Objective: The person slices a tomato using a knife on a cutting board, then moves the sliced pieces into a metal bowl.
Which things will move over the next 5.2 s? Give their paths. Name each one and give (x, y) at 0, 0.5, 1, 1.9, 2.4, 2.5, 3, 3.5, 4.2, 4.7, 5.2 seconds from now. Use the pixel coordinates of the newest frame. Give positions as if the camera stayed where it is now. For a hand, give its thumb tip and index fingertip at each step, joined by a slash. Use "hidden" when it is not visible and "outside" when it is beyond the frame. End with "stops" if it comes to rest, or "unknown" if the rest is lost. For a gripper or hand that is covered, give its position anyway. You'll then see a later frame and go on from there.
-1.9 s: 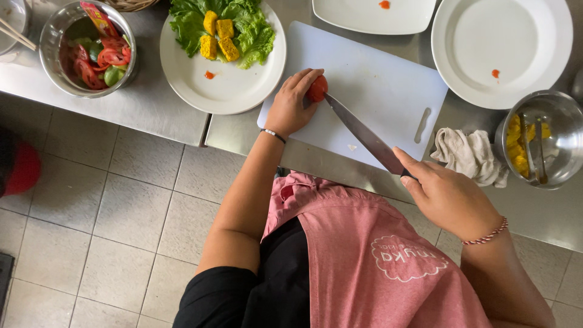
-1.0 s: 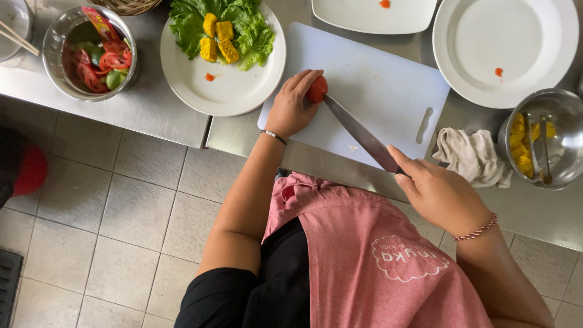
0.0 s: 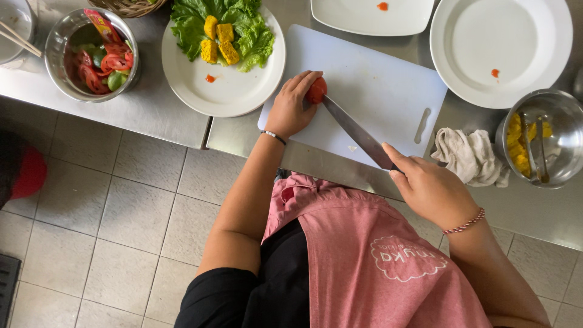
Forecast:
large black-handled kitchen knife: (363, 139) (373, 142) (368, 135) (366, 136) (373, 137) (381, 138) (396, 143) (384, 143) (372, 139) (370, 136) (369, 136)
right hand: (393, 174)/(387, 144) (408, 180)/(401, 148) (403, 169)/(393, 140) (399, 167)/(390, 139) (410, 171)/(401, 141) (420, 175)/(411, 144) (433, 184)/(427, 153) (419, 183)/(410, 154) (410, 179)/(399, 151) (408, 179)/(396, 151) (405, 176)/(393, 148)

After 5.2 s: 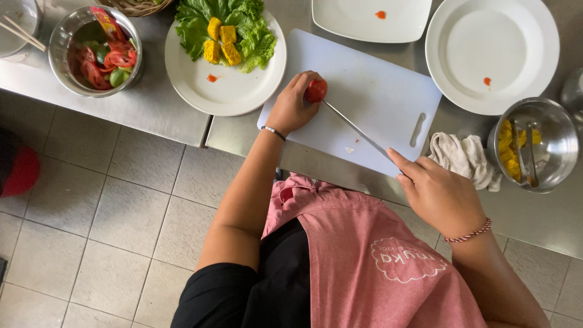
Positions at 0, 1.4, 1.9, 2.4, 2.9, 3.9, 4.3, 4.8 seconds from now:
right hand: (402, 179)/(390, 152) (394, 176)/(385, 149) (390, 172)/(380, 145) (389, 174)/(380, 146) (410, 183)/(399, 154) (408, 180)/(396, 153) (406, 177)/(393, 151) (404, 174)/(389, 148)

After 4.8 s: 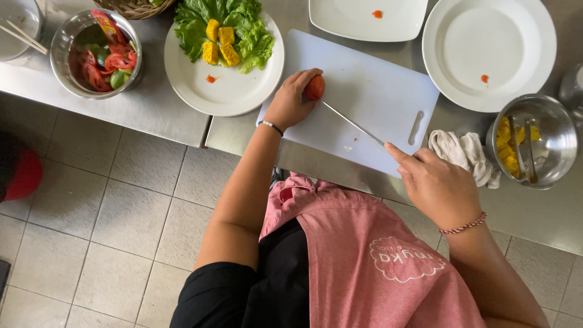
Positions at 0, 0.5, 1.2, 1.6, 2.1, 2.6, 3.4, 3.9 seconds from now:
large black-handled kitchen knife: (366, 133) (364, 133) (363, 134) (375, 144) (372, 141) stops
right hand: (403, 171)/(388, 146) (399, 171)/(386, 146) (394, 169)/(382, 145) (413, 182)/(403, 155) (405, 177)/(398, 149) stops

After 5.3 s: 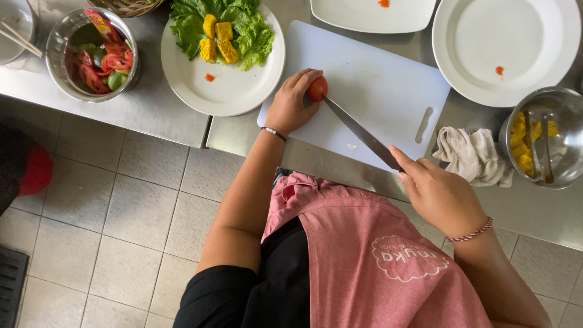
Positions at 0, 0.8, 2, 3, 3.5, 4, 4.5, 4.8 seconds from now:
large black-handled kitchen knife: (369, 139) (365, 135) (375, 146) (359, 140) stops
right hand: (401, 178)/(394, 147) (399, 172)/(393, 143) (413, 192)/(402, 164) (390, 190)/(382, 162) (389, 191)/(382, 160) (384, 187)/(379, 158) (385, 183)/(377, 155) (384, 183)/(377, 154)

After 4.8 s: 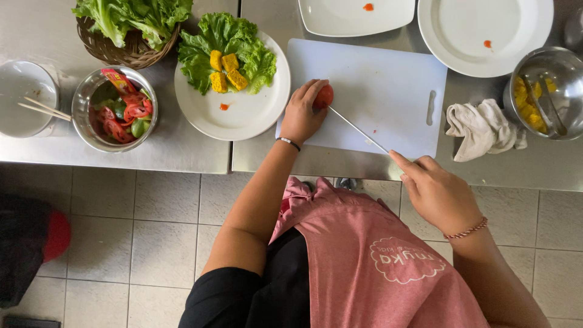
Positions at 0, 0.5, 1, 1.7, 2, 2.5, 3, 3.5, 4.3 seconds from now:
whole red tomato: (323, 96) (319, 95) (310, 96) (311, 99) (313, 99) (312, 98) (299, 96) (297, 94) (309, 101)
large black-handled kitchen knife: (370, 138) (369, 136) (365, 131) (367, 130) (366, 129) (368, 131) (390, 130) (395, 130) (381, 140)
left hand: (324, 110)/(325, 81) (320, 110)/(321, 80) (315, 111)/(310, 83) (316, 113)/(310, 85) (317, 112)/(310, 85) (317, 113)/(310, 84) (309, 108)/(293, 86) (308, 109)/(291, 82) (312, 112)/(307, 88)
right hand: (404, 177)/(392, 152) (405, 174)/(390, 147) (405, 161)/(387, 138) (407, 160)/(389, 136) (406, 159)/(387, 135) (409, 162)/(390, 138) (438, 165)/(420, 138) (443, 169)/(425, 138) (420, 169)/(401, 142)

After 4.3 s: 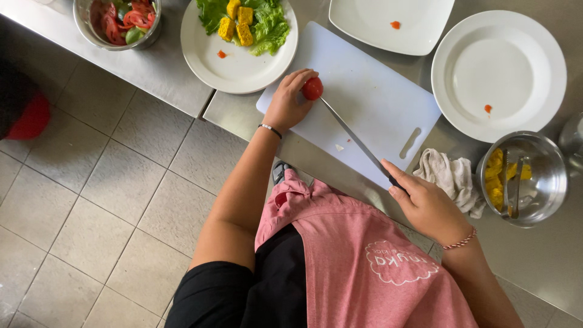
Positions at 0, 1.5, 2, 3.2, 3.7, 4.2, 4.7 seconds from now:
large black-handled kitchen knife: (363, 147) (361, 141) (362, 142) (360, 140) (358, 138) (356, 137) (354, 134)
right hand: (389, 188)/(381, 156) (388, 185)/(382, 150) (390, 187)/(383, 153) (386, 183)/(381, 149) (383, 179)/(377, 147) (382, 178)/(377, 146) (379, 173)/(374, 141)

